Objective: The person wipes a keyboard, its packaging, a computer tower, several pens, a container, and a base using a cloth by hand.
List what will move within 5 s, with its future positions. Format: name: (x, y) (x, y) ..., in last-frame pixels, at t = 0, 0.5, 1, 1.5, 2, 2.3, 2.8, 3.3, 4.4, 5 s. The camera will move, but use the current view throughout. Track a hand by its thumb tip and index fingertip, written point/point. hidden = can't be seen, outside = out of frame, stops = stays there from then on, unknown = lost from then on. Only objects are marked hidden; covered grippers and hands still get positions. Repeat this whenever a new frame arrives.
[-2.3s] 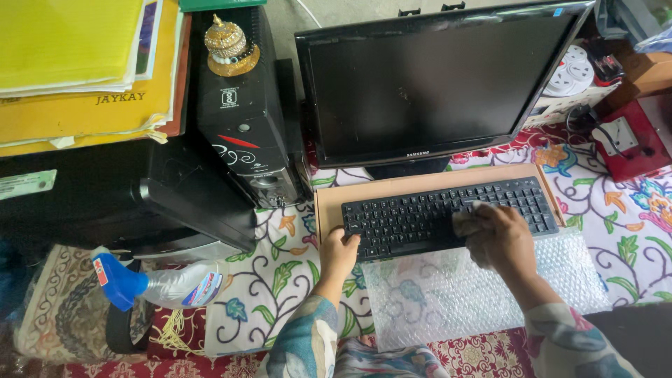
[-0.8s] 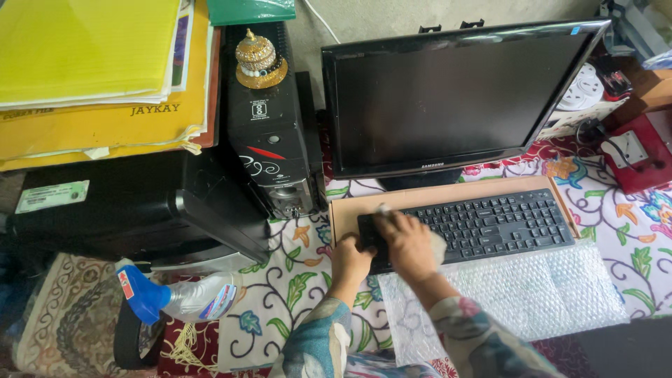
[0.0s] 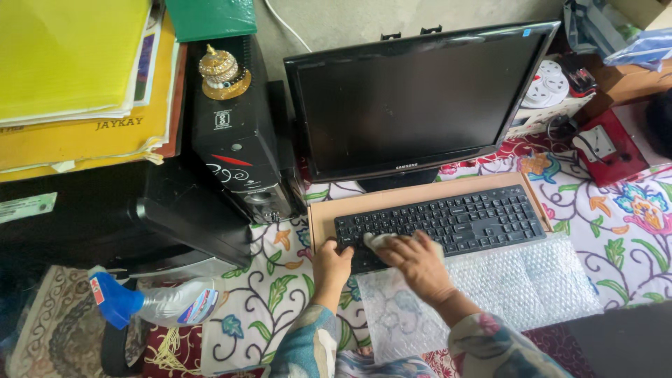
grey-beige cleaning cloth: (378, 243) (440, 250) (466, 218) (502, 209) (524, 196) (512, 224) (499, 213) (475, 193) (411, 230) (412, 247)
left hand: (351, 247)/(342, 250) (393, 251)/(387, 220) (427, 262)/(409, 226) (427, 261)/(408, 225) (425, 260)/(408, 224) (426, 260)/(408, 224) (426, 259)/(409, 224) (392, 265)/(361, 233) (365, 274)/(347, 238) (358, 274)/(344, 240)
right hand: (402, 259)/(375, 246) (407, 259)/(393, 247) (461, 233)/(450, 220) (512, 216)/(504, 206) (532, 211)/(513, 199) (466, 229)/(447, 219) (462, 214)/(443, 200) (492, 192)/(478, 182) (366, 245)/(352, 224) (373, 270)/(363, 256)

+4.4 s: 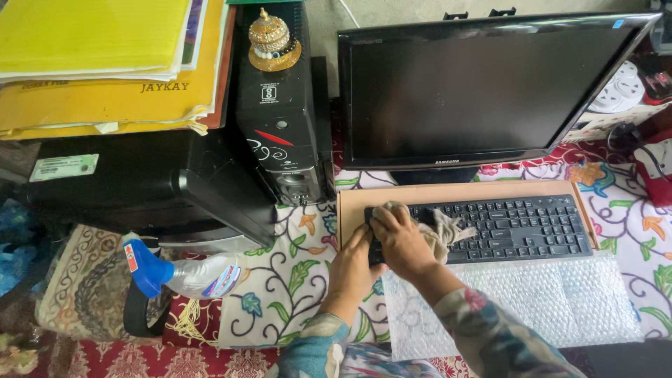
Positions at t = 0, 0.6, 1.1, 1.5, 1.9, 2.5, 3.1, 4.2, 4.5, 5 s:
grey-beige cleaning cloth: (439, 231) (438, 248) (449, 255) (438, 270) (478, 251) (496, 251) (498, 246) (581, 260) (581, 213) (560, 202)
left hand: (384, 270)/(369, 231) (377, 269)/(366, 232) (382, 269)/(367, 232) (363, 278)/(355, 245) (389, 293)/(378, 257) (422, 285)/(419, 257) (457, 278)/(463, 251) (487, 273)/(488, 240) stops
right hand: (388, 240)/(377, 216) (393, 268)/(384, 251) (416, 273)/(402, 259) (384, 283)/(369, 272) (476, 280)/(456, 261) (508, 274)/(492, 256) (503, 269)/(491, 254) (529, 248)/(513, 232) (586, 219)/(576, 202) (581, 206)/(560, 188)

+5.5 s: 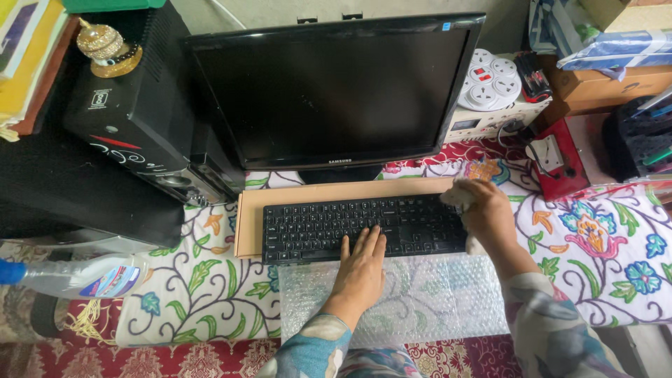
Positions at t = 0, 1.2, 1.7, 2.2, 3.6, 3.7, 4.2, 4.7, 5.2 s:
grey-beige cleaning cloth: (459, 198) (441, 200) (421, 196) (397, 198) (293, 243) (293, 244) (325, 240) (389, 227) (446, 205)
left hand: (381, 269)/(380, 235) (355, 277)/(355, 240) (313, 274)/(306, 238) (289, 272)/(282, 237) (284, 269)/(272, 234) (282, 273)/(272, 236) (316, 285)/(313, 245) (350, 281)/(345, 240) (353, 278)/(347, 238)
right hand: (469, 200)/(451, 183) (432, 221)/(422, 202) (415, 225)/(404, 200) (391, 222)/(378, 205) (294, 281)/(282, 265) (304, 280)/(291, 267) (341, 277)/(328, 260) (381, 258)/(369, 243) (434, 226)/(428, 213)

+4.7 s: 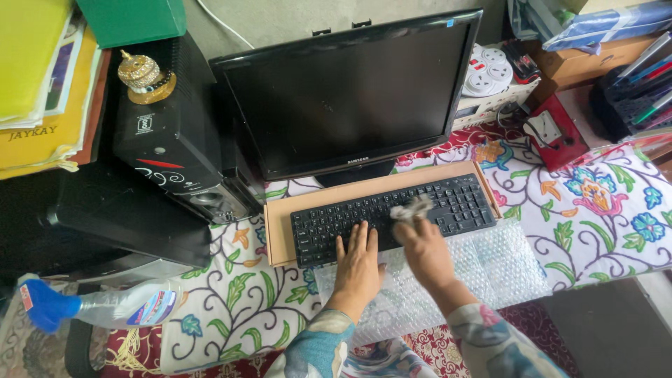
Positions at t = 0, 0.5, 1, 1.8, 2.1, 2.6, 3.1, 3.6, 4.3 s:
grey-beige cleaning cloth: (412, 209) (459, 183) (434, 178) (309, 216) (375, 191) (356, 212) (347, 228) (352, 230) (447, 202)
left hand: (382, 266)/(372, 228) (384, 263)/(373, 226) (367, 263)/(352, 231) (323, 269)/(309, 239) (314, 270)/(300, 239) (315, 267)/(300, 238) (316, 266)/(301, 238) (342, 274)/(336, 242) (384, 261)/(374, 229)
right hand: (409, 239)/(395, 227) (451, 204)/(443, 193) (435, 194)/(423, 183) (331, 238)/(314, 229) (374, 212)/(367, 204) (372, 235)/(358, 226) (369, 252)/(354, 242) (362, 261)/(352, 248) (460, 230)/(449, 218)

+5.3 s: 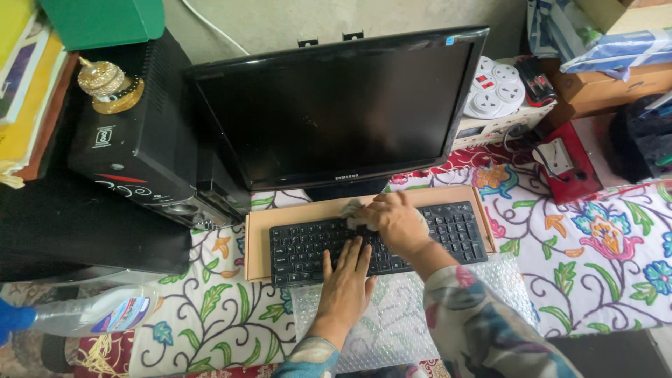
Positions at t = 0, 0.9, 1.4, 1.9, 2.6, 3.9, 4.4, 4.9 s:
grey-beige cleaning cloth: (359, 214) (391, 200) (361, 204) (317, 228) (346, 253) (545, 245) (585, 253) (585, 253)
left hand: (374, 278)/(367, 244) (320, 284)/(308, 251) (309, 286)/(303, 253) (307, 286)/(280, 248) (307, 287)/(284, 249) (434, 308)/(435, 285) (455, 326)/(437, 265) (450, 322)/(430, 263)
right hand: (383, 221)/(365, 205) (398, 206)/(396, 194) (385, 221)/(369, 207) (307, 272)/(292, 250) (319, 288)/(308, 264) (556, 260)/(570, 228) (475, 243)/(482, 221) (471, 236)/(467, 226)

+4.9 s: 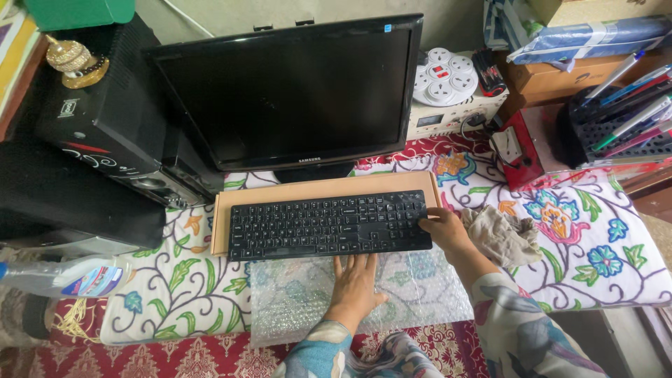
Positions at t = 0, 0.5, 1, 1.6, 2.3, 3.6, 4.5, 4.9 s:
black keyboard: (330, 224) (388, 225) (393, 228) (430, 227) (597, 284) (586, 291) (493, 285) (470, 275)
clear bubble wrap sleeve: (362, 294) (362, 294) (362, 294) (355, 299) (353, 290) (372, 290) stops
left hand: (387, 299)/(371, 244) (382, 281)/(368, 250) (387, 289)/(373, 262) (393, 297)/(388, 273) (480, 298)/(449, 280) (472, 299)/(466, 294) (478, 298)/(475, 300) (477, 298)/(474, 297)
right hand: (421, 222)/(420, 214) (477, 223)/(489, 204) (406, 270)/(391, 202) (440, 267)/(424, 197) (581, 324)/(582, 246) (589, 327)/(560, 254) (542, 279)/(568, 242) (564, 264)/(574, 247)

